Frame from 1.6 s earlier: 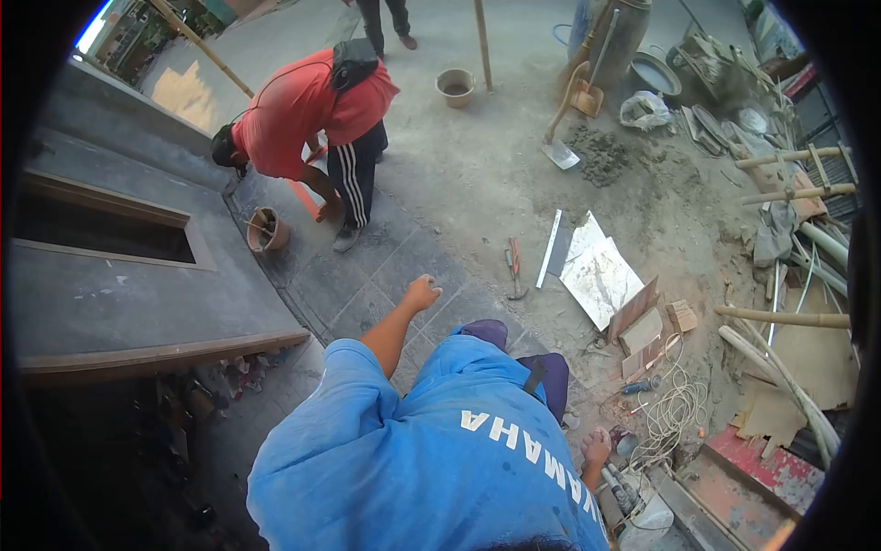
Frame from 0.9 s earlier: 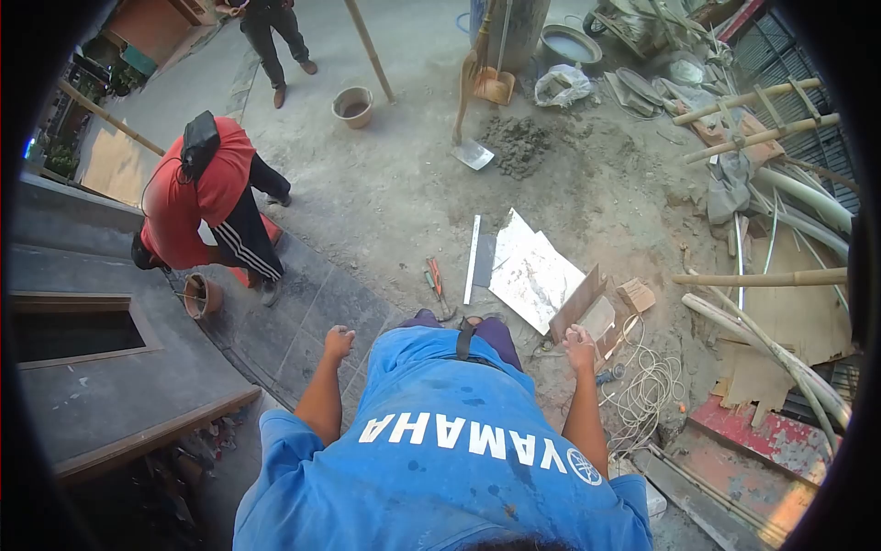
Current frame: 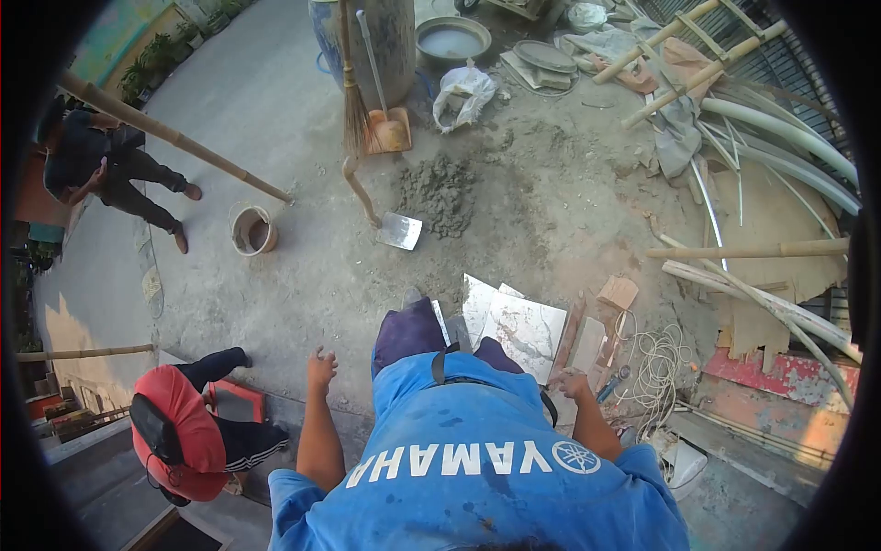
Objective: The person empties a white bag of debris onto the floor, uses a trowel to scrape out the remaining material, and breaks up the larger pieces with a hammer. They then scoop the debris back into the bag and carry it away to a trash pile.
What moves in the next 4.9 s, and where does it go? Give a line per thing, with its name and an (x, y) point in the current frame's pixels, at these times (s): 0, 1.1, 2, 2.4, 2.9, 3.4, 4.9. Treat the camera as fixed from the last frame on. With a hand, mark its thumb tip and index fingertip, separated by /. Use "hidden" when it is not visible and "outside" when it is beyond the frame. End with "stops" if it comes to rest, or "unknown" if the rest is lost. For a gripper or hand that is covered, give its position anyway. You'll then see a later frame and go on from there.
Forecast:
white woven sack: (464, 96) (464, 96) (462, 93) (460, 61) (467, 53) (464, 59) (455, 43)
left hand: (335, 355)/(325, 349) (449, 164)/(440, 169) (437, 108)/(426, 109) (438, 65)/(440, 71) (446, 47)/(452, 53) (460, 63)/(460, 70) (455, 57)/(445, 63)
right hand: (559, 374)/(561, 366) (588, 126)/(592, 133) (461, 112)/(464, 121) (488, 74)/(491, 80) (496, 66)/(504, 70) (478, 49)/(479, 48) (459, 26)/(455, 20)

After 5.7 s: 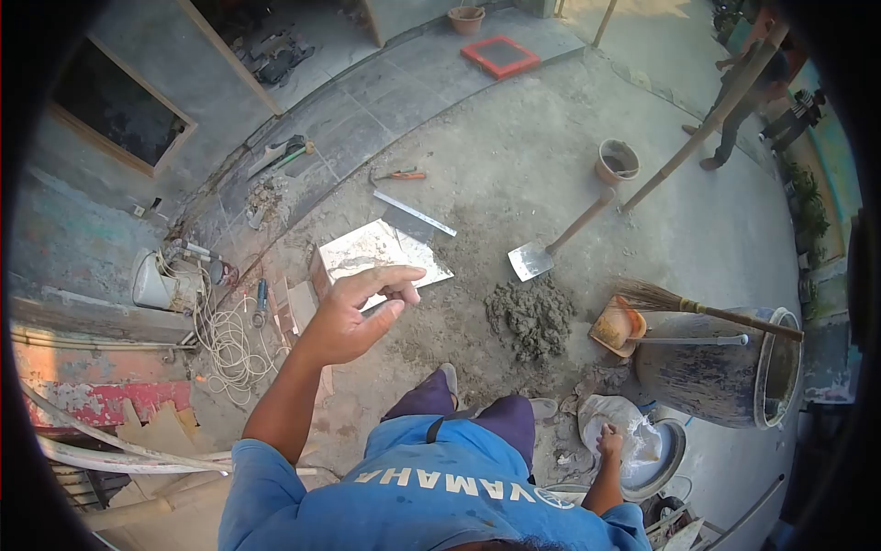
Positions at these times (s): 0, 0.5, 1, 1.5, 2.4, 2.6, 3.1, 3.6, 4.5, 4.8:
left hand: (404, 317)/(420, 285) (93, 450)/(42, 387) (101, 307)/(84, 259) (342, 378)/(339, 377) (342, 146)/(338, 159) (333, 159)/(328, 172) (329, 196)/(330, 208) (235, 187)/(238, 195) (303, 131)/(301, 153) (311, 135)/(309, 157)
right hand: (601, 425)/(605, 424) (496, 297)/(502, 286) (520, 221)/(525, 218) (481, 229)/(488, 228) (464, 54)/(469, 58) (427, 49)/(430, 51) (329, 82)/(334, 82) (278, 78)/(286, 75) (282, 141)/(288, 130) (283, 123)/(285, 121)

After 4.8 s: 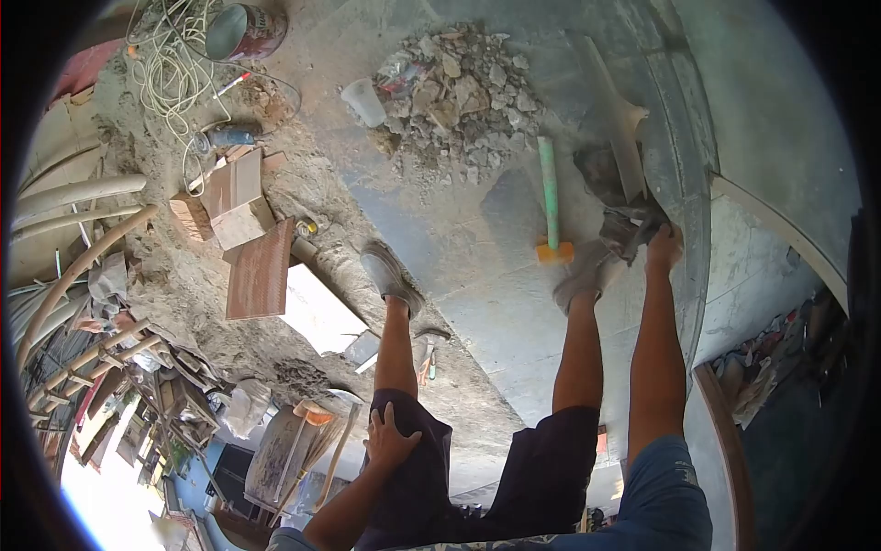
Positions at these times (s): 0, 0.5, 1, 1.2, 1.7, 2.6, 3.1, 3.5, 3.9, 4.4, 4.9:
white woven sack: (248, 408) (248, 408) (248, 408) (248, 408) (248, 408) (248, 408) (248, 408) (246, 407) (246, 392) (247, 455) (303, 465)
crumpled black rag: (622, 214) (674, 229) (653, 222) stops
left hand: (420, 436)/(386, 403) (403, 432)/(373, 402) (302, 440)/(293, 422) (275, 464)/(282, 464) (389, 528)/(379, 516) (327, 524)/(327, 514) (276, 509)/(278, 504) (241, 453)/(254, 449) (250, 426)/(251, 423) (249, 478)/(250, 477) (245, 507)/(252, 509)
right hand: (661, 224)/(665, 221) (683, 281)/(697, 277) (604, 440)/(625, 432) (636, 384)/(648, 355) (353, 546)/(354, 527) (248, 480)/(247, 472) (214, 453)/(202, 438) (231, 436)/(222, 427) (226, 402)/(226, 401) (243, 482)/(244, 478) (297, 519)/(302, 514)

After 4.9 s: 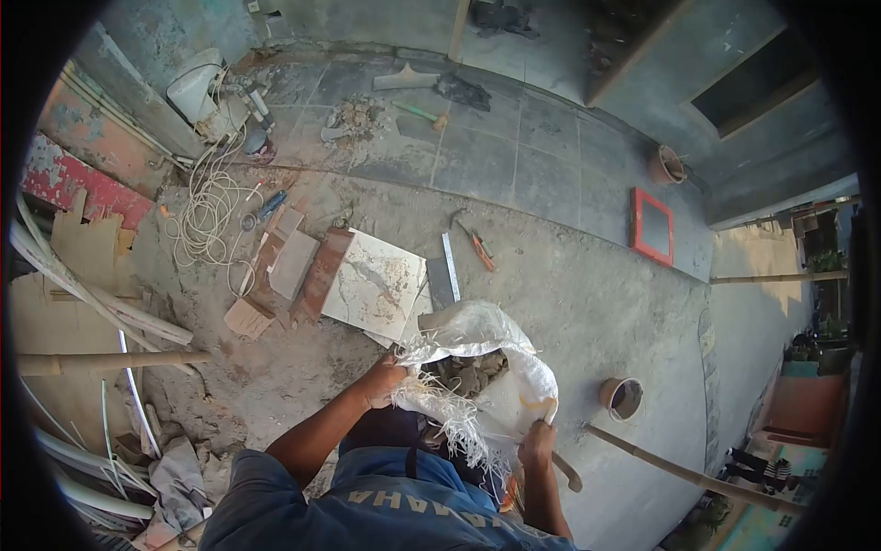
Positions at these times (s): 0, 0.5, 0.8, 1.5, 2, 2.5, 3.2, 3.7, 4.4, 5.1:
white woven sack: (478, 379) (424, 180) (411, 143) (398, 124) (407, 134) (396, 124) (401, 122) (410, 134) (387, 121) (387, 129)
left hand: (412, 372)/(424, 359) (393, 142)/(393, 134) (365, 102)/(366, 97) (361, 99)/(355, 103) (391, 117)/(390, 122) (385, 136)/(378, 144) (355, 113)/(349, 121) (395, 134)/(391, 141) (363, 124)/(357, 129) (395, 76)/(390, 82)
right hand: (535, 421)/(534, 413) (496, 146)/(491, 146) (462, 87)/(456, 90) (419, 71)/(414, 67) (369, 89)/(366, 94) (371, 81)/(357, 65) (416, 81)/(414, 77) (386, 92)/(384, 97) (363, 96)/(348, 94) (421, 72)/(428, 65)

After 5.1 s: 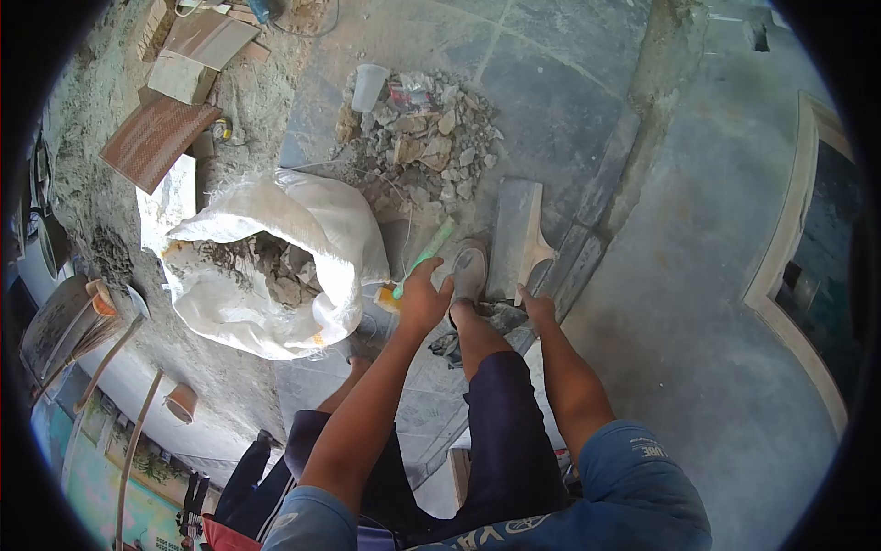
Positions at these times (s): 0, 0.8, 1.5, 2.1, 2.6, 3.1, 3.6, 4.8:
white woven sack: (273, 264) (273, 264) (273, 264) (273, 264) (273, 264) (273, 264) (273, 264) (267, 245)
flat gray scraper with beige spine: (520, 241) (577, 154) (472, 128) (471, 132) (503, 131) (522, 159) (383, 292) (496, 253)
left hand: (449, 279)/(441, 260) (375, 161)/(361, 157) (384, 149)/(379, 137) (401, 144)/(392, 131) (421, 144)/(408, 131) (373, 250)/(349, 209) (235, 466)/(224, 417) (263, 284)/(238, 292)
right hand: (516, 289)/(538, 299) (570, 183)/(586, 174) (465, 158)/(476, 142) (464, 163)/(462, 147) (493, 168)/(491, 151) (518, 235)/(499, 195) (399, 419)/(390, 373) (506, 317)/(513, 280)

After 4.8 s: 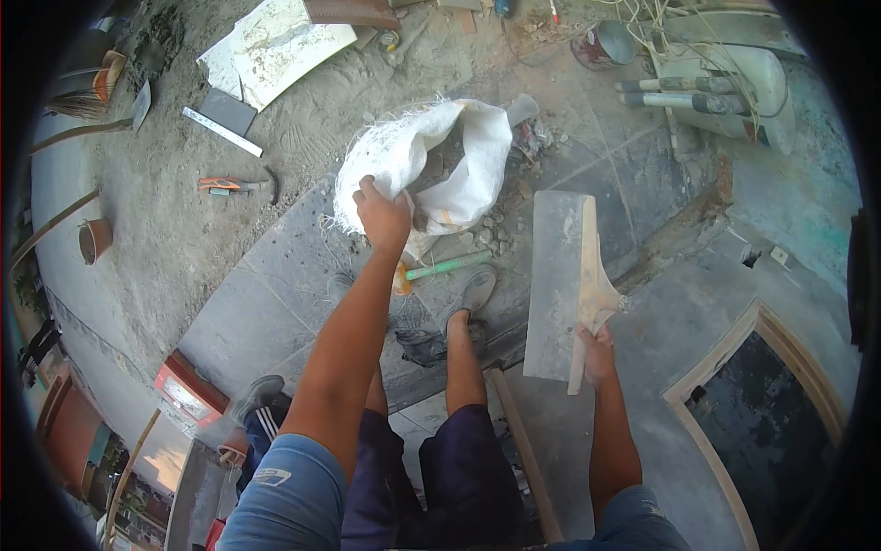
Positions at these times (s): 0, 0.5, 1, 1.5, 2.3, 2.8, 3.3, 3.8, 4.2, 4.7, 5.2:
white woven sack: (427, 168) (428, 173) (423, 172) (428, 174) (406, 170) (383, 241) (392, 204) (423, 223) stops
flat gray scraper with beige spine: (571, 289) (536, 249) stops
clear plastic cup: (520, 110) (520, 110) (520, 110) (520, 110) (520, 110) (520, 110) (520, 110) (520, 110) (515, 104) (529, 149) (517, 72)
left hand: (400, 193)/(363, 178) (347, 203)/(344, 195) (363, 194)/(365, 191) (371, 193)/(372, 195) (372, 194)/(374, 191) (289, 274)/(301, 268) (341, 280)/(309, 258) (434, 319)/(428, 307) (449, 317)/(419, 290) (413, 313)/(388, 302) (496, 315)/(492, 302)
right hand: (577, 326)/(582, 309) (539, 227)/(553, 225) (441, 181)/(452, 179) (566, 307)/(569, 307) (475, 100)/(477, 92) (494, 215)/(480, 221) (539, 154)/(559, 146) (538, 236)/(561, 233) (511, 120)/(510, 106) (530, 171)/(526, 154) (526, 77)/(552, 47)

